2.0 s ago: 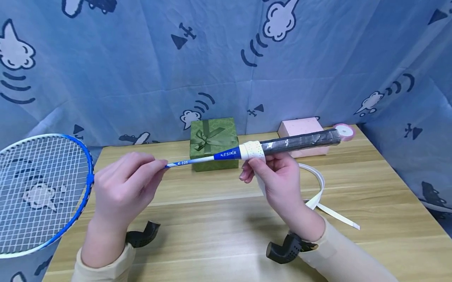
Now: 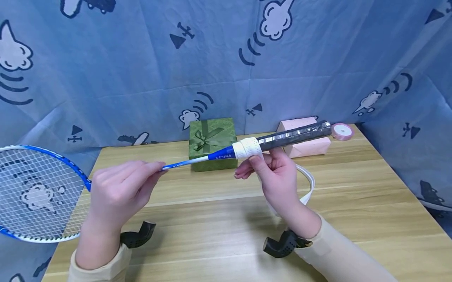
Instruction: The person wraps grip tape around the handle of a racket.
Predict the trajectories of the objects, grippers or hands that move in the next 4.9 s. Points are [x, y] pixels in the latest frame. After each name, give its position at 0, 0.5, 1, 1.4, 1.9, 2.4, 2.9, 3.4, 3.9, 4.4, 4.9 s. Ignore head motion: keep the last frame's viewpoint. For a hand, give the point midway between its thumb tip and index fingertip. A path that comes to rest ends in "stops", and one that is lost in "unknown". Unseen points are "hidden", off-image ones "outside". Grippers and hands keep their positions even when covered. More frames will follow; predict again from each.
blue and white badminton racket: [176, 164] [176, 161] [174, 159] [171, 159] [172, 161] [172, 162] [172, 160] [172, 161] [170, 157] [168, 160] [168, 162]
left hand: [172, 168] [169, 162] [168, 161] [166, 163] [167, 167] [167, 166] [167, 163] [167, 163] [164, 158] [163, 163] [163, 166]

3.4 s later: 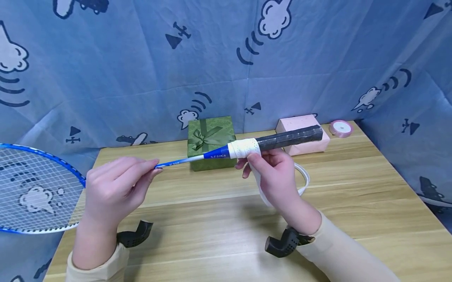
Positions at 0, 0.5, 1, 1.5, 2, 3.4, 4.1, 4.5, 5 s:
right hand: [255, 150] [257, 152] [253, 157] [254, 154] [257, 154] [254, 160] [253, 160] [252, 158] [259, 157]

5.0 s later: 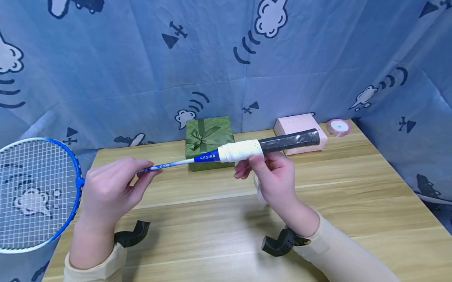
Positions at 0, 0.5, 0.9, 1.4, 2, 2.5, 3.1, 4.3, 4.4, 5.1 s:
left hand: [163, 169] [158, 166] [162, 166] [162, 172] [159, 165] [157, 171] [158, 161] [159, 169] [160, 171] [162, 175]

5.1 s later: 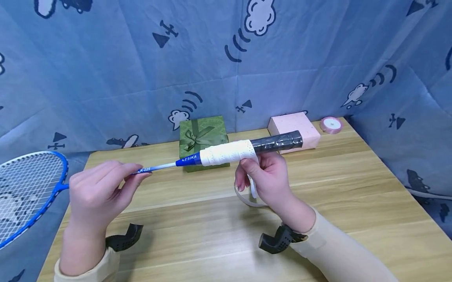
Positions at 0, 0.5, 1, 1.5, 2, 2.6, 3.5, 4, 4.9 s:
blue and white badminton racket: [149, 169] [148, 166] [151, 164] [157, 161] [152, 158] [151, 155] [152, 161] stops
white grip tape: [245, 150] [246, 146] [254, 145] [266, 144] [262, 140] [263, 138] [264, 139] [263, 138] [259, 136]
left hand: [151, 174] [149, 169] [141, 162] [130, 161] [129, 160] [128, 158] [134, 163] [133, 162] [137, 167]
right hand: [249, 160] [248, 155] [257, 150] [269, 146] [264, 137] [265, 144] [266, 146] [262, 145] [262, 138]

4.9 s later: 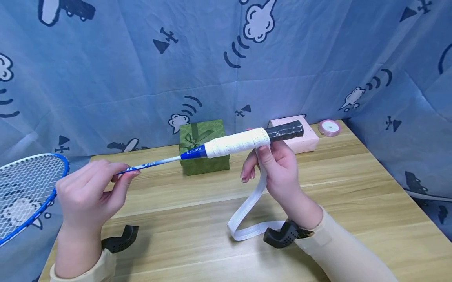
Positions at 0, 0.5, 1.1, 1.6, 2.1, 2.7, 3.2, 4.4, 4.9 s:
white grip tape: [258, 139] [251, 132] [253, 136] [257, 139] [259, 139] [261, 136] [259, 140] [263, 140] [262, 143]
left hand: [139, 171] [137, 165] [137, 168] [139, 171] [148, 171] [143, 170] [143, 174] [143, 165] [141, 173]
right hand: [262, 141] [257, 147] [259, 150] [261, 149] [264, 148] [262, 149] [265, 145] [269, 146] [267, 149]

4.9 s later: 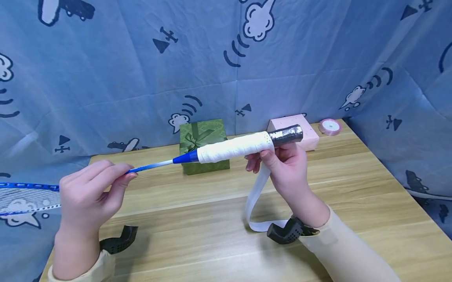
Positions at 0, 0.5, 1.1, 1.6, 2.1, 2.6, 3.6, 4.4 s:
white grip tape: [261, 143] [266, 141] [266, 138] [261, 136] stops
left hand: [140, 172] [144, 167] [142, 163] [144, 169] [142, 171] stops

